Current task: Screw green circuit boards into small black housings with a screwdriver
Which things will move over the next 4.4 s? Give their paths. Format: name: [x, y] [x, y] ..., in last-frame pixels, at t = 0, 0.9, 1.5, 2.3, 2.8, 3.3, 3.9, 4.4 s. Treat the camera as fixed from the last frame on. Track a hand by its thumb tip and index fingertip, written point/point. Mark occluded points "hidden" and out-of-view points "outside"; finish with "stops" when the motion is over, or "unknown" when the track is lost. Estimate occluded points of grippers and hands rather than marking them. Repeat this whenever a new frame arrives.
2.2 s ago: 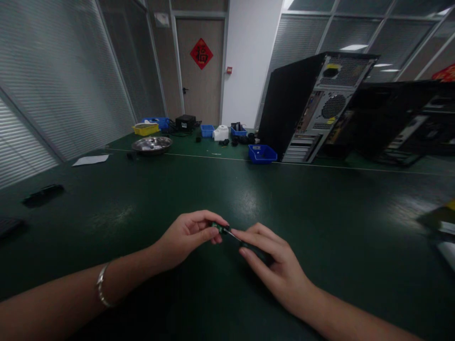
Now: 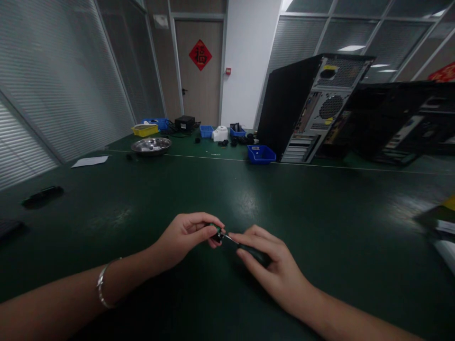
green-handled screwdriver: [247, 249] [245, 253] [250, 252] [245, 274] [248, 269] [245, 281] [245, 284] [246, 243]
small black housing: [216, 234] [214, 260] [222, 242] [227, 260] [212, 217] [143, 175] [153, 176] [215, 225]
small green circuit board: [218, 231] [229, 242] [237, 249] [231, 263] [210, 216] hidden hidden hidden
left hand: [219, 229]/[224, 229] [223, 293]/[221, 261] [225, 263]/[228, 235] [233, 292]/[235, 254] [213, 219]/[216, 209] [141, 167]/[143, 165] [153, 168]/[157, 167] [221, 230]/[219, 225]
right hand: [241, 251]/[227, 236] [234, 268]/[234, 253] [238, 256]/[237, 249] [236, 279]/[231, 262] [239, 271]/[226, 244] [236, 286]/[224, 269] [235, 292]/[223, 274] [242, 247]/[230, 227]

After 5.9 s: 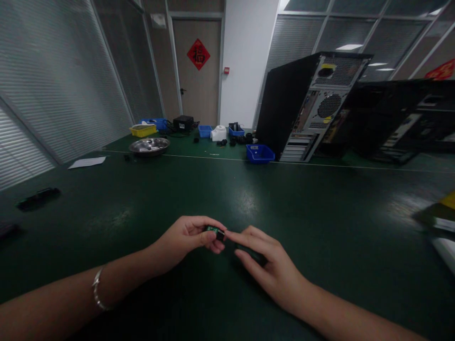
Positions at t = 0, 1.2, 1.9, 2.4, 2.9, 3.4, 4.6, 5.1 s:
green-handled screwdriver: [246, 250] [245, 251] [239, 257] [245, 251] [244, 252] [244, 252] [246, 246] [248, 242]
small black housing: [217, 233] [217, 234] [215, 233] [212, 229] [210, 235] [216, 236] [212, 232] [214, 269]
small green circuit board: [213, 229] [213, 230] [210, 238] [209, 227] [213, 235] [215, 234] hidden [222, 270]
left hand: [220, 235]/[226, 231] [221, 236]/[220, 229] [217, 227]/[219, 224] [219, 236]/[228, 225] [219, 244]/[224, 234] [220, 243]/[223, 233] [216, 234]/[221, 231] [223, 287]/[237, 258]
right hand: [238, 252]/[222, 233] [238, 255]/[222, 236] [235, 265]/[218, 243] [238, 255]/[223, 235] [238, 256]/[222, 236] [237, 255]/[222, 235] [239, 249]/[225, 233] [242, 244]/[230, 230]

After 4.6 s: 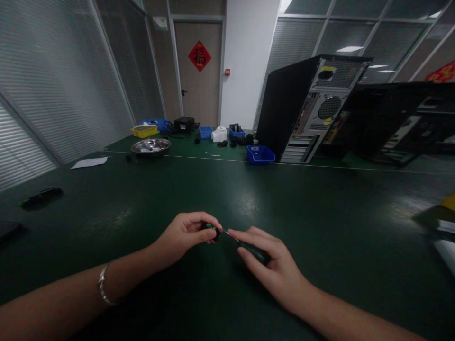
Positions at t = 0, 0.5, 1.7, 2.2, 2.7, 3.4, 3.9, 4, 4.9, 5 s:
green-handled screwdriver: [247, 246] [249, 243] [245, 260] [243, 268] [241, 275] [246, 268] [245, 262] [247, 259] [246, 251] [246, 251]
small black housing: [213, 232] [215, 269] [224, 253] [225, 256] [225, 256] [134, 178] [146, 176] [166, 179] [211, 234] [212, 234]
small green circuit board: hidden [224, 270] hidden hidden hidden hidden hidden hidden [212, 232] [212, 232]
left hand: [218, 234]/[223, 231] [224, 286]/[238, 258] [228, 280]/[230, 249] [230, 287]/[231, 254] [231, 271]/[235, 256] [134, 168]/[133, 168] [150, 167]/[151, 166] [167, 173]/[172, 173] [218, 240]/[223, 237] [218, 241]/[223, 239]
right hand: [240, 249]/[226, 233] [244, 244]/[231, 230] [236, 269]/[231, 257] [238, 273]/[230, 263] [237, 278]/[228, 264] [236, 271]/[226, 262] [236, 269]/[227, 262] [235, 265]/[227, 258] [240, 253]/[225, 234] [240, 254]/[225, 236]

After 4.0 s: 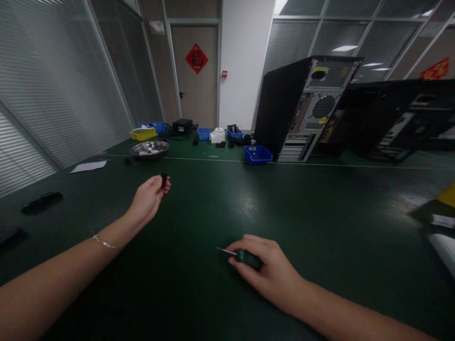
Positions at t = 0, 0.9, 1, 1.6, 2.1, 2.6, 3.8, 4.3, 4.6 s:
small black housing: [164, 180] [208, 232] [208, 233] [211, 235] [213, 236] [216, 242] [212, 232] stops
left hand: [164, 175]/[169, 175] [214, 238]/[220, 235] [214, 239]/[220, 237] [215, 241]/[224, 238] [217, 240]/[223, 240] [218, 250]/[216, 232] [214, 238]/[220, 229] [215, 240]/[216, 229] [216, 238]/[216, 227]
right hand: [231, 262]/[224, 256] [236, 250]/[221, 233] [236, 251]/[222, 234] [235, 254]/[220, 235] [234, 254]/[219, 236] [234, 259]/[221, 244] [238, 253]/[223, 237] stops

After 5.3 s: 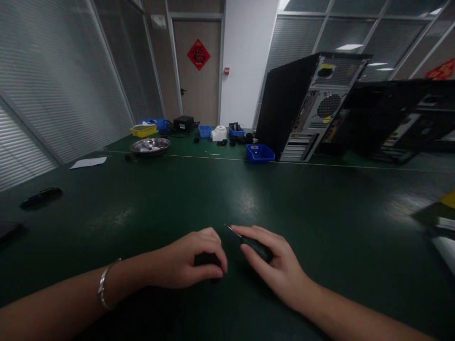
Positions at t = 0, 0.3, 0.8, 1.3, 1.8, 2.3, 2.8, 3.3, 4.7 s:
green-handled screwdriver: [248, 242] [249, 241] [238, 269] [247, 251] [244, 259] [244, 258] [246, 257] [248, 256] [245, 246]
small black housing: [215, 265] [214, 261] [217, 257] [222, 247] [224, 257] [226, 249] [219, 232] [136, 174] [217, 225]
small green circuit board: [226, 256] [231, 269] [232, 260] [233, 250] [228, 257] [230, 252] hidden hidden [215, 226]
left hand: [224, 275]/[229, 277] [227, 283]/[231, 253] [221, 280]/[223, 258] [227, 268]/[226, 239] [232, 288]/[229, 252] [233, 262]/[231, 242] [223, 235]/[229, 225] [138, 165]/[138, 163] [221, 237]/[221, 220]
right hand: [242, 246]/[230, 229] [242, 246]/[231, 227] [241, 281]/[226, 267] [238, 258]/[234, 248] [231, 268]/[229, 259] [230, 270]/[228, 255] [235, 266]/[226, 236] [236, 265]/[227, 253] [239, 252]/[225, 234]

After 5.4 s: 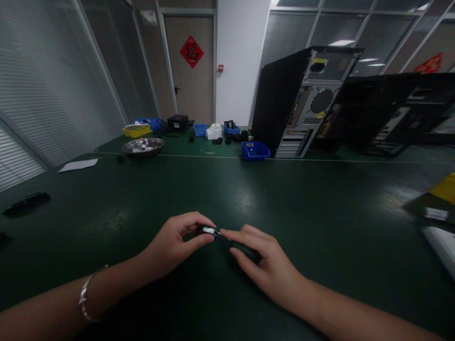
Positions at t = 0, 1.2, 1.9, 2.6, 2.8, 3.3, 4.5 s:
green-handled screwdriver: [239, 246] [239, 247] [236, 256] [240, 248] stops
small black housing: [210, 232] [210, 232] [210, 221] [212, 235] stops
left hand: [214, 236]/[218, 231] [214, 236]/[208, 220] [211, 223]/[217, 209] [214, 241]/[223, 231] [214, 240]/[222, 231] [212, 240]/[224, 229] [212, 235]/[220, 231]
right hand: [234, 250]/[218, 231] [234, 255]/[219, 234] [231, 262]/[214, 240] [234, 252]/[218, 233] [234, 252]/[219, 232] [234, 254]/[219, 233] [233, 255]/[218, 236]

